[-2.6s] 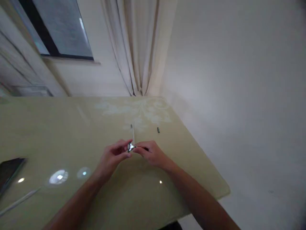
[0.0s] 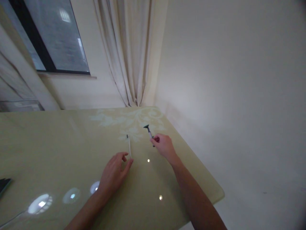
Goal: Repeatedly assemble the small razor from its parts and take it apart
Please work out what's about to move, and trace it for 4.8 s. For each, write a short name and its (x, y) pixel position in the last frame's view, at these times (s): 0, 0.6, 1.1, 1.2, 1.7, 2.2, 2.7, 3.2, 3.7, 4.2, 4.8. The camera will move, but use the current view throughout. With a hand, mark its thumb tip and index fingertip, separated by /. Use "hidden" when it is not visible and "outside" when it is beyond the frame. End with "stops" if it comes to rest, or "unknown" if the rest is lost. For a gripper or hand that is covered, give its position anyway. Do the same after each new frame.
black and silver razor handle: (151, 135) (161, 138) stops
white toothbrush: (130, 147) (130, 146) (161, 129) (171, 133) (170, 127) (148, 139) (137, 147) (141, 145) (136, 148) (135, 151) (134, 150)
green razor cartridge: (153, 138) (153, 138) (153, 138) (153, 138) (148, 137) (128, 153) (131, 154) (133, 156) (132, 157) (122, 148) (122, 148)
green razor cartridge: (146, 127) (158, 131) stops
left hand: (131, 159)/(129, 155) (132, 150)/(128, 156) (157, 141)/(157, 147) (153, 139)/(151, 141) (150, 140)/(147, 137) (131, 155)/(126, 149) (135, 159)/(130, 151) (134, 157)/(130, 156) (134, 158)/(133, 150) (125, 150)/(121, 144) (124, 151)/(121, 144)
right hand: (150, 140)/(152, 142) (162, 140)/(165, 141) (156, 128)/(154, 137) (166, 123)/(163, 133) (165, 123)/(164, 135) (146, 135)/(141, 141) (131, 152)/(130, 159) (132, 151)/(135, 154) (130, 151)/(131, 157) (131, 147)/(133, 156) (131, 148)/(131, 158)

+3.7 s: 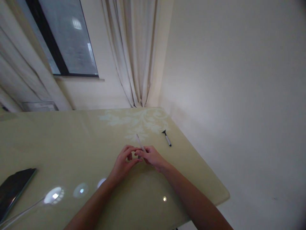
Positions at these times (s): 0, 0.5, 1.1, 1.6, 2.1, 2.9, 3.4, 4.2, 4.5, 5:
green razor cartridge: (138, 155) (128, 146) (128, 146) (127, 145) (128, 145) (129, 146) (131, 148) (130, 147) stops
left hand: (139, 156)/(139, 149) (131, 149)/(127, 143) stops

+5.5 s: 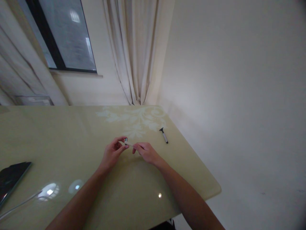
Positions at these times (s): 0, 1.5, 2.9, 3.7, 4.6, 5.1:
white toothbrush: (135, 148) (140, 142) (136, 146) (136, 148) (140, 143) (167, 128)
green razor cartridge: (126, 141) (126, 142) (127, 143) (126, 142) (128, 143) (140, 143)
left hand: (129, 145)/(126, 138) (128, 145)/(126, 138) (128, 145)/(126, 139) (128, 145)/(126, 139) (129, 146)/(127, 139) (141, 146)/(137, 140)
right hand: (135, 143)/(134, 151) (136, 140)/(135, 147) (135, 142)/(133, 149) (134, 143)/(133, 150) (136, 141)/(135, 148) (165, 126)/(164, 133)

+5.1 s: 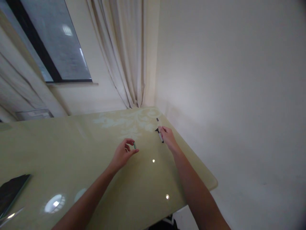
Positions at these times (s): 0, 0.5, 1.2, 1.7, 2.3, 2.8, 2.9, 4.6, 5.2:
black and silver razor handle: (160, 136) (160, 136) (160, 136) (160, 136) (160, 136) (160, 136) hidden (140, 140) (122, 142)
white toothbrush: (161, 128) (168, 131) (168, 135) stops
green razor cartridge: (135, 146) (150, 135) (150, 137) (151, 137) (151, 137) (151, 137) (151, 137) (107, 148) (107, 147)
green razor cartridge: (156, 130) (156, 130) (156, 130) (156, 130) (156, 130) (156, 130) hidden (135, 135) (119, 137)
left hand: (138, 149)/(133, 143) (152, 138)/(149, 134) (151, 139)/(149, 136) (151, 138)/(149, 136) (135, 162)/(136, 160) (136, 158)/(129, 170) (142, 147)/(141, 156) (109, 149)/(107, 146) (108, 148)/(108, 146)
right hand: (159, 126)/(160, 133) (167, 131)/(166, 133) (168, 134)/(167, 136) (168, 136)/(168, 134) (120, 171)/(118, 160) (134, 146)/(129, 147) (151, 132)/(149, 134) (142, 142)/(140, 139) (123, 144)/(124, 142)

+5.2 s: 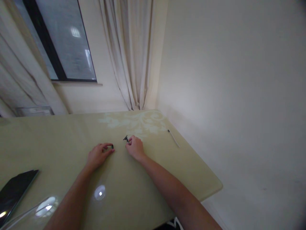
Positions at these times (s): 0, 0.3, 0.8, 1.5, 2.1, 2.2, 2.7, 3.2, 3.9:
black and silver razor handle: (128, 142) (124, 142) (123, 143) (123, 146) stops
white toothbrush: (174, 138) (174, 138) (174, 138) (174, 137) (138, 141) (139, 140) (136, 144) stops
right hand: (128, 144)/(128, 143) (123, 144)/(124, 142) (123, 145)/(124, 143) (176, 139)/(173, 135) (139, 144)/(137, 140) (140, 145)/(137, 142) (135, 146)/(134, 144) (140, 142)/(141, 142) (139, 142)/(140, 142)

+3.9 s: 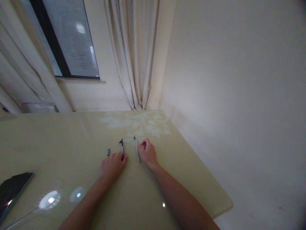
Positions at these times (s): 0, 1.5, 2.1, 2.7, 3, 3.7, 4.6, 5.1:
black and silver razor handle: (123, 150) (143, 158) (141, 158) (144, 156) (145, 155) (152, 147) (170, 138) (154, 143)
green razor cartridge: (121, 141) (133, 156) (132, 156) (136, 152) (136, 152) (137, 150) (161, 143) (161, 143)
left hand: (126, 154)/(122, 161) (134, 161)/(135, 151) (132, 161)/(133, 150) (132, 154)/(134, 145) (132, 153)/(134, 145) (136, 151)/(136, 144) (158, 146)/(155, 139) (108, 153)/(106, 144)
right hand: (140, 145)/(141, 145) (139, 154)/(138, 167) (137, 154)/(140, 164) (138, 149)/(140, 160) (138, 149)/(141, 159) (150, 139)/(147, 150) (168, 130)/(164, 140) (154, 135)/(151, 147)

